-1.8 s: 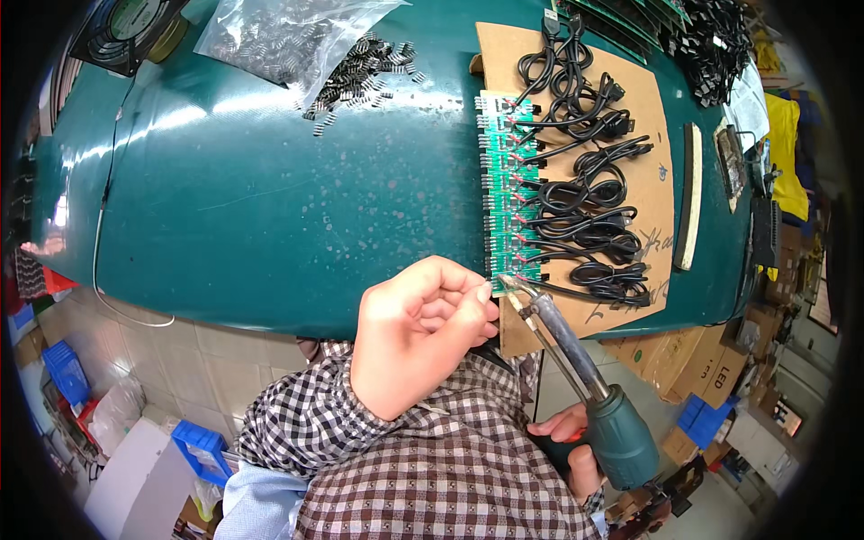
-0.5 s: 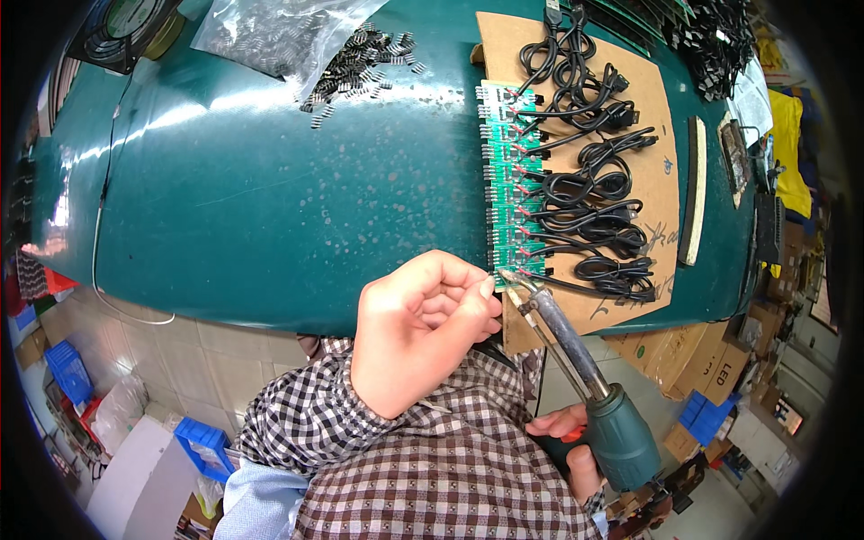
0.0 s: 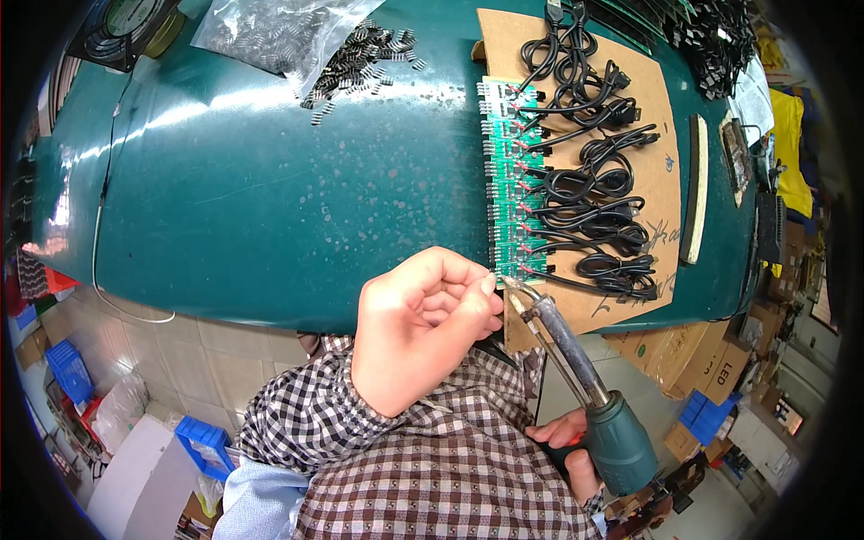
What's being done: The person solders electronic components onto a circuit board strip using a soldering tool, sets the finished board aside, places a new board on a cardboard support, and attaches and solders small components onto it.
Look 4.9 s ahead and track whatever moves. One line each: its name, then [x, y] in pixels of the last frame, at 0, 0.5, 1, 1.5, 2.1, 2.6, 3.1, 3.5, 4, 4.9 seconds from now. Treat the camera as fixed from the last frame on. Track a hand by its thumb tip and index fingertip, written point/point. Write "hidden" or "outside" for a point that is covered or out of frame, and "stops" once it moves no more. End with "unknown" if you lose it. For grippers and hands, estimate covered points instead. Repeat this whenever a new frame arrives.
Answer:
green soldering gun: [607, 416] [616, 422] [708, 382] [727, 332] [754, 311] [779, 288] [743, 312] [734, 283] [710, 273] [715, 275]
green circuit board strip with black cables: [513, 180] [513, 180] [513, 180] [507, 177] hidden [32, 194] [78, 213] [68, 238] stops
right hand: [576, 454]/[562, 426] [585, 458]/[564, 437] [705, 398]/[685, 369] [726, 340]/[713, 317] [769, 326]/[756, 298] [779, 309]/[764, 281] [751, 299]/[737, 277] [740, 285]/[726, 265] [714, 280]/[700, 261] [718, 282]/[705, 264]

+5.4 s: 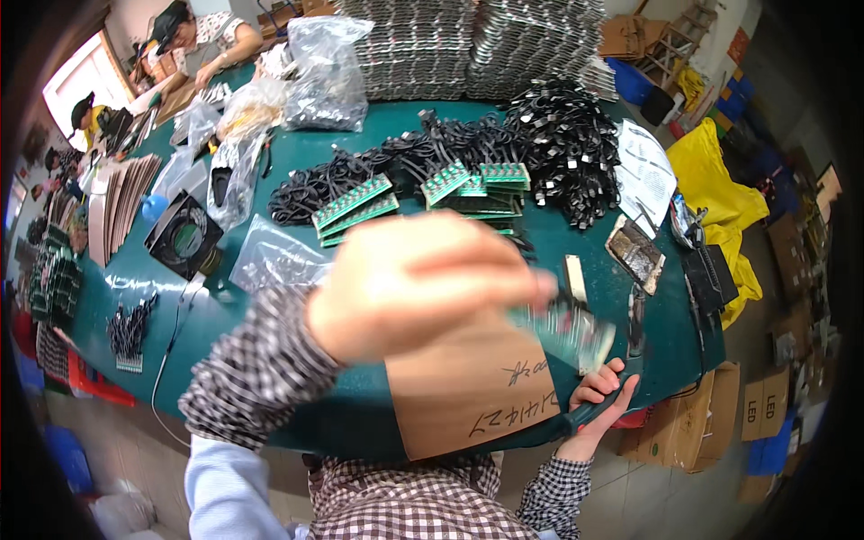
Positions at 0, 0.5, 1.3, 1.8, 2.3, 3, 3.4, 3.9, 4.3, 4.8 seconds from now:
green soldering gun: [630, 371] [624, 376] [596, 397] [567, 367] [566, 356] [571, 344] [575, 336] [456, 351] [465, 353] [495, 399]
green circuit board strip with black cables: [564, 331] [403, 375] stops
clear plastic bag of small components: [277, 261] [277, 261] [277, 261] [277, 261] [301, 285] [301, 275] [308, 283] stops
small black multi-pin component: hidden hidden hidden hidden hidden hidden hidden [393, 393] [404, 389] [370, 378]
left hand: [474, 288]/[516, 277] [390, 372]/[383, 353] [366, 361]/[365, 350] [342, 309]/[336, 300] [288, 261]/[279, 262] [359, 321]/[354, 315] [317, 306]/[311, 299] [382, 383]/[370, 352] [390, 397]/[398, 381] [361, 380]/[367, 380]
right hand: [638, 376]/[621, 367] [630, 385]/[610, 375] [598, 415]/[573, 397] [574, 386]/[548, 374] [567, 369]/[544, 357] [579, 361]/[552, 352] [563, 361]/[551, 337] [402, 393]/[421, 360] [409, 401]/[431, 361] [454, 439]/[465, 409]

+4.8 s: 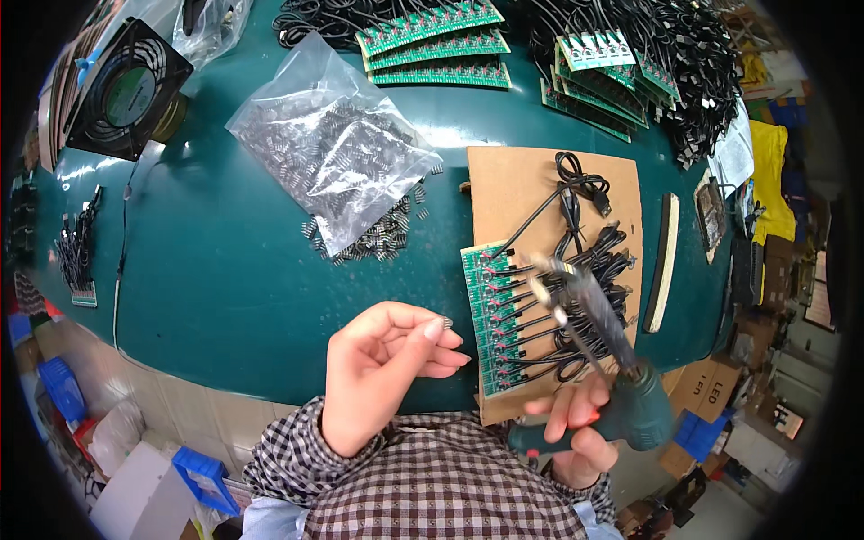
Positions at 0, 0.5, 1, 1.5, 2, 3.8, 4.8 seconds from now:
green soldering gun: [635, 391] [631, 380] [616, 348] [648, 373] [624, 384] [602, 382] [597, 386]
small black multi-pin component: [447, 323] [482, 349] [518, 374] [460, 247] [467, 244] hidden [463, 244]
left hand: [435, 328]/[440, 324] [463, 346]/[469, 342] [495, 393]/[495, 382] [456, 257]/[451, 258] [460, 253]/[460, 257] unknown
right hand: [574, 433]/[588, 391] [555, 414]/[580, 366] [521, 378]/[543, 351] [623, 404]/[611, 355] [600, 420]/[589, 377] [573, 412]/[571, 373] [565, 422]/[560, 392]

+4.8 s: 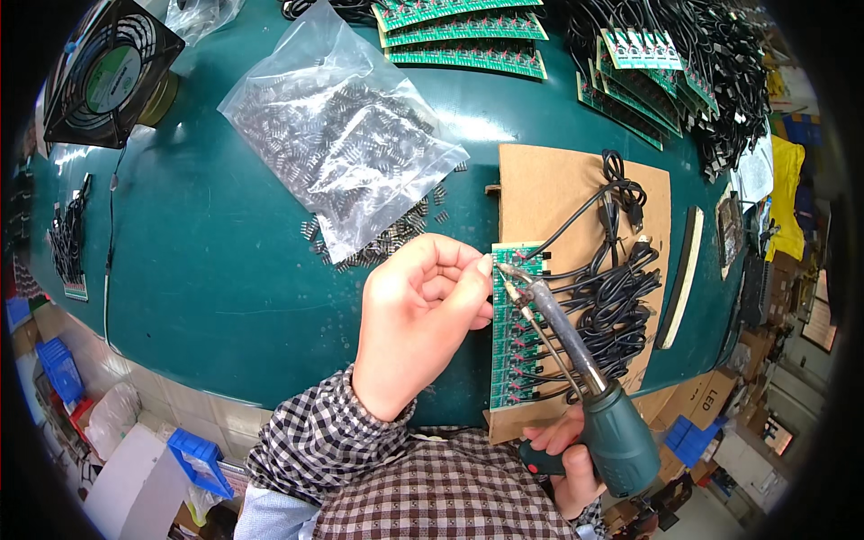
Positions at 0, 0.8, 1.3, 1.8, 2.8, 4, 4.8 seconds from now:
green soldering gun: [612, 412] [613, 411] [612, 414] [618, 415] [661, 400] [661, 401] [667, 388]
small black multi-pin component: hidden hidden hidden hidden [548, 396] [558, 421] [493, 333]
left hand: [484, 264]/[483, 267] [484, 263]/[482, 267] [485, 264]/[483, 267] [483, 263]/[482, 266] [517, 395]/[521, 379] [534, 430]/[549, 410] [483, 353]/[486, 341]
right hand: [578, 449]/[572, 412] [577, 444]/[571, 406] [576, 448]/[571, 411] [590, 450]/[587, 410] [564, 433]/[608, 371] [562, 422]/[609, 397] [674, 422]/[631, 396]

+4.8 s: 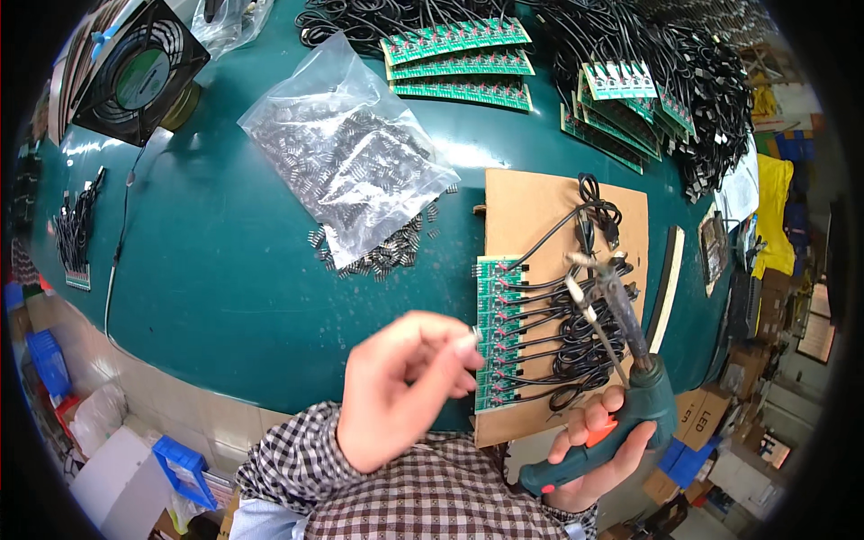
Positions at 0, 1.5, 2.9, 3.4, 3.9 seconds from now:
green soldering gun: [647, 389] [609, 422] [595, 418] [592, 428] [593, 420]
small black multi-pin component: [477, 335] hidden hidden [474, 288] [473, 289]
right hand: [655, 421]/[611, 398] [589, 461]/[570, 419] [567, 453]/[560, 413] [560, 461]/[557, 423] [565, 456]/[559, 416]

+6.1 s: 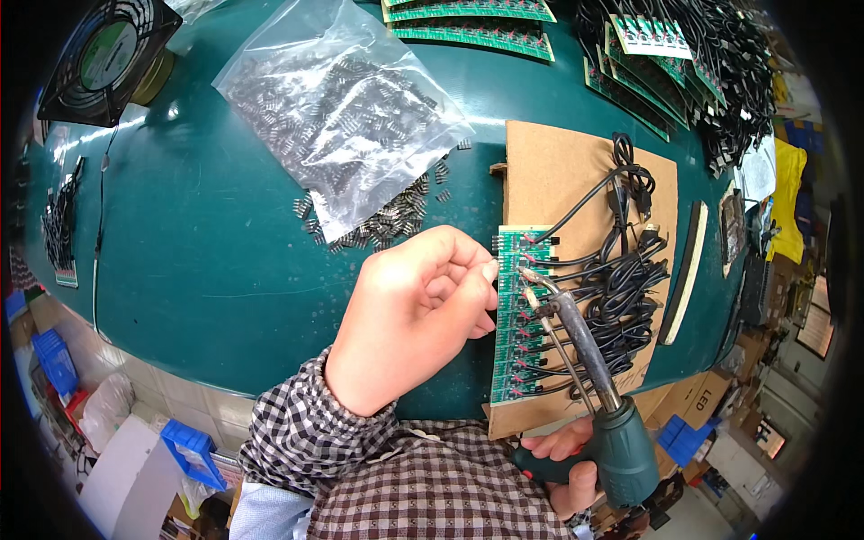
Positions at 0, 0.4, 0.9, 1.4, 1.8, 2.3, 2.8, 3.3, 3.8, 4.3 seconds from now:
green soldering gun: [618, 429] [654, 429] [658, 413] [664, 399] [665, 396] [669, 395] [671, 399] [650, 420] [620, 429] [616, 426]
small black multi-pin component: hidden hidden hidden hidden [419, 250] [508, 343] [561, 411] [492, 281] stops
right hand: [589, 465]/[580, 424] [636, 459]/[616, 412] [640, 450]/[617, 402] [642, 441]/[618, 384] [645, 435]/[617, 380] [601, 428]/[617, 362] [573, 414]/[617, 400] [629, 456]/[618, 394] [592, 467]/[575, 420] [587, 466]/[573, 424]

